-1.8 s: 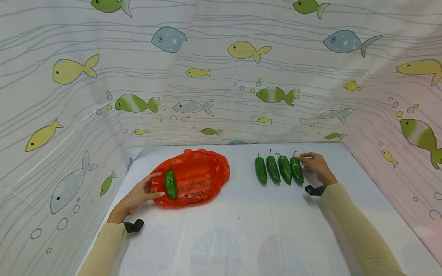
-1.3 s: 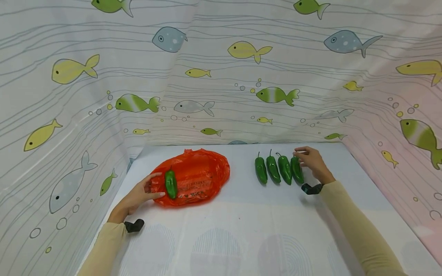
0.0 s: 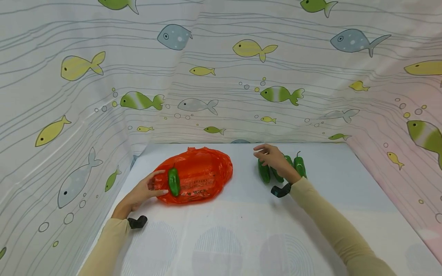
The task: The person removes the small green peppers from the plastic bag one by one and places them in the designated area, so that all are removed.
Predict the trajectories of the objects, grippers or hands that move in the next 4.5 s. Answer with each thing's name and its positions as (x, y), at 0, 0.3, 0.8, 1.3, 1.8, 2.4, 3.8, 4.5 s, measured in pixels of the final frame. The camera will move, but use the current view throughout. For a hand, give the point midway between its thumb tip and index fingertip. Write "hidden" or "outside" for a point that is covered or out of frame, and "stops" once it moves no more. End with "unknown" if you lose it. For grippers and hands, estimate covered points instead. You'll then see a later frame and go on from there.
right hand: (250, 152) (239, 155) (222, 159) (202, 165) (186, 168) (174, 170) (168, 174) (167, 177)

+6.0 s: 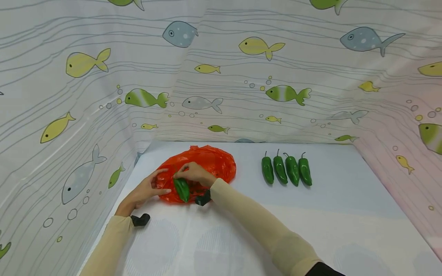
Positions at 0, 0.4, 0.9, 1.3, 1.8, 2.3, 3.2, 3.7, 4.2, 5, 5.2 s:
small green pepper: (182, 189) (185, 188) (188, 185) (192, 182) (197, 180) (205, 178) (221, 173) (234, 170) (244, 169) (265, 169) (270, 168)
right hand: (172, 177) (174, 176) (178, 172) (181, 169) (186, 167) (194, 164) (211, 158) (224, 156) (235, 155) (257, 153) (263, 152)

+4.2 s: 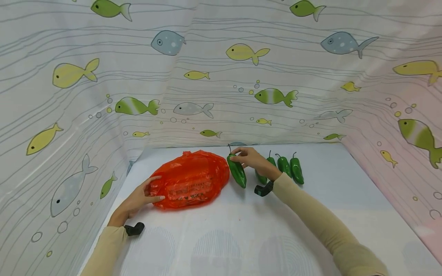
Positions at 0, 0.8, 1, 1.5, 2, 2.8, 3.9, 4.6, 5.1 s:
small green pepper: (237, 171) (257, 170) (262, 169) (274, 168) (283, 169) (294, 169) (309, 169) stops
right hand: (227, 158) (248, 155) (254, 154) (267, 152) (275, 153) (288, 154) (304, 155) stops

